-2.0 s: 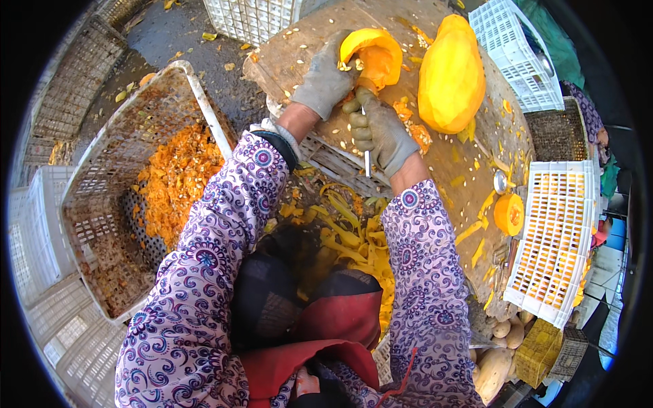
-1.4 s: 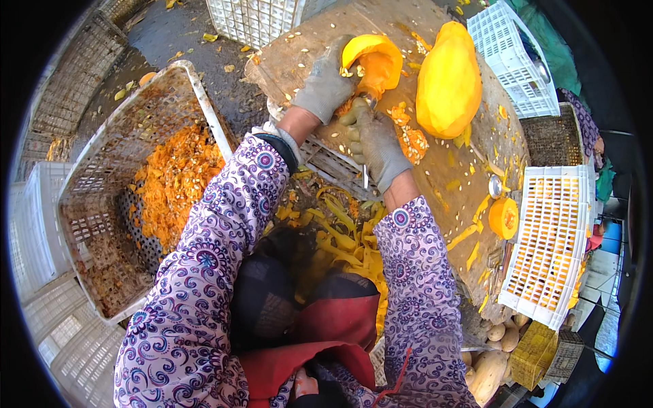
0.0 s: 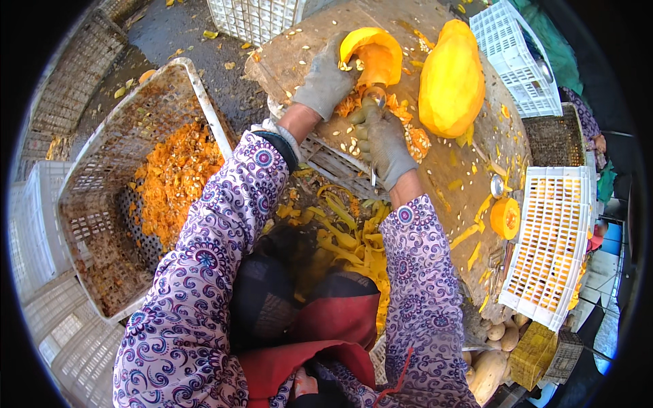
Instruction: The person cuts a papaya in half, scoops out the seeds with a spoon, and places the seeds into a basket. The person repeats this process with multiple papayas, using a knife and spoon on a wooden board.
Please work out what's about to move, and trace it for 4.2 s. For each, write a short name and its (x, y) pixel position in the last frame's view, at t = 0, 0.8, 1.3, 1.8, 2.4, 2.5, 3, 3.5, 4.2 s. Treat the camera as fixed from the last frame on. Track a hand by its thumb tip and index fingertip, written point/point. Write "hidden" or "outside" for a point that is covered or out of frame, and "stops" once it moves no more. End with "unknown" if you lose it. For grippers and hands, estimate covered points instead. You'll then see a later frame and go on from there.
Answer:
peeled papaya half: (374, 55) (373, 56) (373, 52) (376, 62) (376, 63) (378, 62) (382, 62) (379, 69) (387, 65)
metal spoon: (375, 138) (372, 141) (373, 111) (369, 127) (371, 134) (371, 128) (362, 115) (357, 139) (373, 121)
left hand: (359, 66)/(349, 34) (359, 62)/(347, 32) (359, 65)/(360, 34) (355, 71)/(362, 42) (359, 62)/(364, 39) (365, 60)/(366, 38) (374, 58)/(375, 40) (375, 61)/(369, 37) (373, 66)/(372, 42)
right hand: (365, 98)/(354, 119) (364, 99)/(350, 124) (374, 67)/(356, 92) (367, 83)/(352, 108) (366, 95)/(355, 118) (368, 91)/(356, 114) (369, 72)/(348, 93) (347, 96)/(334, 123) (372, 77)/(354, 102)

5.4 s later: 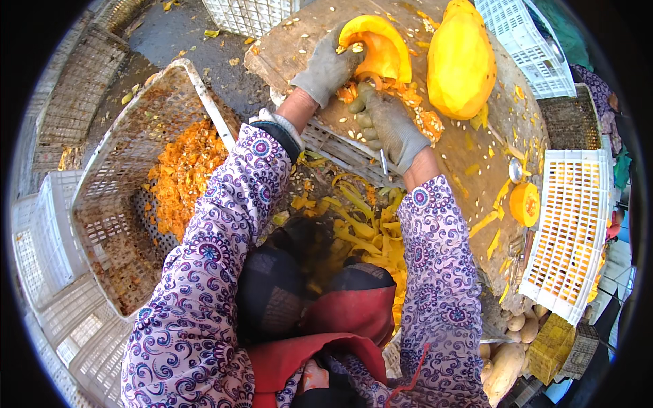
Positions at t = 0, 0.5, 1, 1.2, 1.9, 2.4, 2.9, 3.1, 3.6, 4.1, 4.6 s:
peeled papaya half: (380, 47) (370, 35) (355, 25) (366, 32) (368, 37) (363, 30) (371, 34) (371, 33) (375, 32) (375, 34) (380, 36)
metal spoon: (374, 124) (385, 135) (379, 109) (366, 100) (411, 102) (416, 56) (429, 60) (433, 52) (436, 44) (439, 51) (411, 33)
left hand: (363, 49)/(356, 28) (353, 37)/(344, 23) (333, 28)/(342, 24) (347, 32)/(352, 27) (352, 45)/(347, 18) (356, 40)/(360, 22) (366, 44)/(370, 35) (365, 43)/(372, 34) (367, 43)/(374, 36) (368, 42)/(375, 36) (372, 51)/(371, 35)
right hand: (361, 82)/(350, 112) (375, 92)/(367, 120) (368, 74)/(360, 106) (351, 59)/(343, 89) (420, 78)/(389, 85) (378, 45)/(408, 44) (430, 46)/(413, 58) (433, 39)/(416, 47) (452, 10)/(405, 14) (441, 15)/(408, 20) (403, 40)/(408, 41)

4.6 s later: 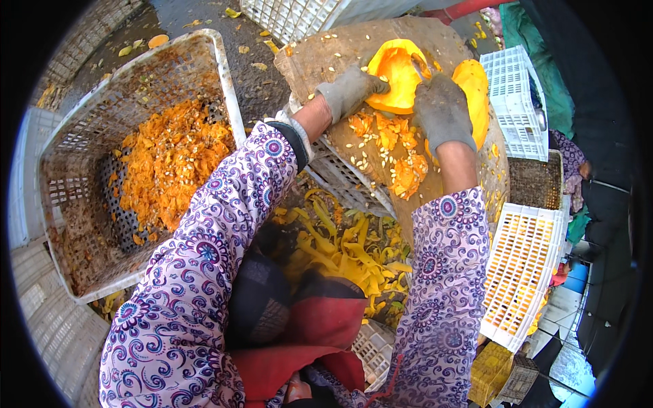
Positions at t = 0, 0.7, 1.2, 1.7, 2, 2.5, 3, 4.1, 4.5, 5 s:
peeled papaya half: (398, 75) (396, 73) (396, 75) (396, 67) (399, 76) (398, 79) (401, 79) (403, 86) (399, 84) (406, 88)
metal spoon: (428, 84) (406, 83) (409, 80) (401, 83) (395, 91) (410, 83) (393, 96) (390, 104) (408, 91) (392, 109)
left hand: (387, 87)/(389, 71) (394, 86)/(394, 68) (390, 93)/(394, 67) (381, 96)/(393, 74) (392, 93)/(397, 74) (394, 101)/(402, 71) (392, 99)/(398, 73) (386, 103)/(395, 76) (386, 103)/(394, 71) (390, 103)/(398, 67)
right hand: (420, 88)/(422, 89) (397, 88)/(404, 90) (406, 83)/(411, 92) (395, 85)/(400, 87) (396, 102)/(402, 101) (407, 94)/(410, 98) (397, 106)/(401, 107) (393, 120)/(399, 122) (407, 106)/(410, 109) (394, 125)/(397, 129)

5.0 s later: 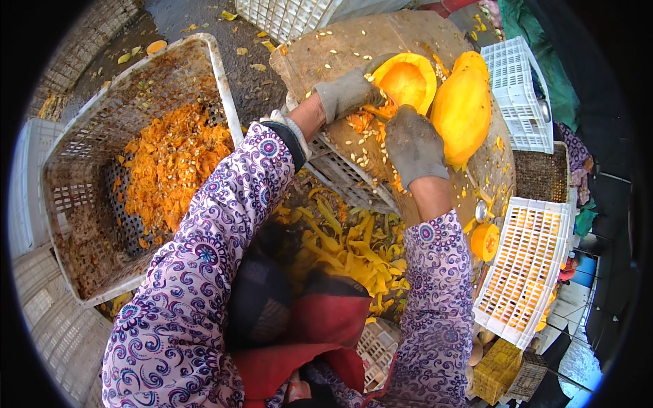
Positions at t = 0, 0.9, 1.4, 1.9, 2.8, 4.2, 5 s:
peeled papaya half: (405, 83) (408, 81) (400, 77) (400, 82) (403, 80) (400, 83) (389, 63)
metal spoon: (392, 104) (402, 102) (385, 97) (392, 137) (386, 99) (382, 121) (438, 103)
left hand: (389, 98)/(396, 61) (386, 58)/(413, 61) (392, 69)/(398, 69) (393, 70)/(397, 70) (399, 74)/(404, 70) (397, 77)/(404, 64) (386, 76)/(390, 55)
right hand: (395, 121)/(398, 124) (403, 107)/(408, 113) (388, 116)/(393, 112) (393, 148)/(398, 140) (390, 119)/(396, 111) (383, 138)/(388, 133) (430, 106)/(434, 113)

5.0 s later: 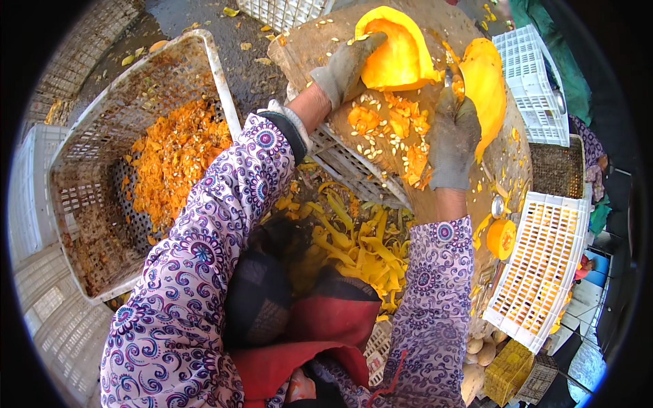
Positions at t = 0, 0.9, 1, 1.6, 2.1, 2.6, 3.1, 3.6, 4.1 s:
peeled papaya half: (394, 49) (390, 47) (391, 47) (396, 53) (430, 48) (521, 182) (586, 263) hidden hidden
metal spoon: (449, 90) (453, 103) (459, 102) (435, 84) (443, 125) (507, 257) (560, 270) (496, 221) (480, 223)
left hand: (391, 62)/(395, 41) (373, 35)/(388, 34) (369, 32)/(390, 31) (391, 51)/(400, 35) (364, 20)/(404, 48) (361, 25)/(389, 45) (360, 26)/(387, 44) (358, 24)/(386, 44) (359, 20)/(385, 40)
right hand: (440, 93)/(445, 101) (461, 96)/(455, 91) (459, 102)/(452, 98) (404, 71)/(429, 74) (446, 61)/(438, 70) (532, 208)/(518, 201) (579, 261)/(575, 254) (490, 226)/(485, 219) (473, 223)/(469, 219)

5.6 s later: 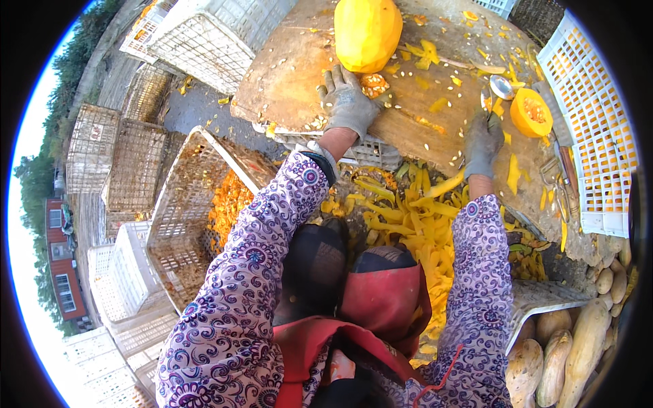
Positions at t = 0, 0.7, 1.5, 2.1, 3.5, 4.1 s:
clump of papaya pulp and seeds: (373, 86) (321, 66) (237, 50) (233, 212) hidden hidden
left hand: (388, 96)/(341, 64) (315, 74)/(309, 61) (227, 37)/(237, 30) (212, 186)/(202, 175) (276, 134)/(295, 131) (304, 142)/(332, 137)
right hand: (479, 111)/(474, 118) (481, 112)/(479, 117) (485, 108)/(480, 115) (485, 105)/(478, 113) (472, 100)/(482, 108) (345, 93)/(343, 74)

